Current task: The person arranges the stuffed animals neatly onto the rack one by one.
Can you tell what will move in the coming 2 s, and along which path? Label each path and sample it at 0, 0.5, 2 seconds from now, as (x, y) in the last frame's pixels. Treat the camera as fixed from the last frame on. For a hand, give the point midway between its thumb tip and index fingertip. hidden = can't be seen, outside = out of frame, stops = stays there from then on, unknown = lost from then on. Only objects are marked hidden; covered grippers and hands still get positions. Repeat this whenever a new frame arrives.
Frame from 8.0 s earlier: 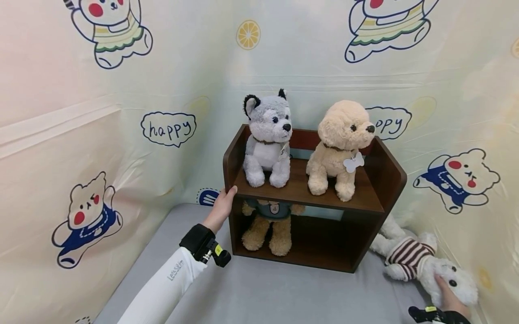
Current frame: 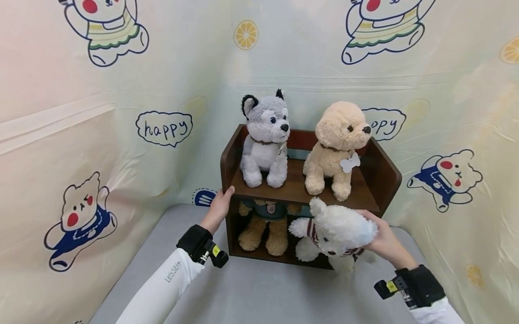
white teddy bear in striped sweater: (335, 238) (327, 237) (322, 232)
right hand: (344, 227) (335, 228) (334, 211)

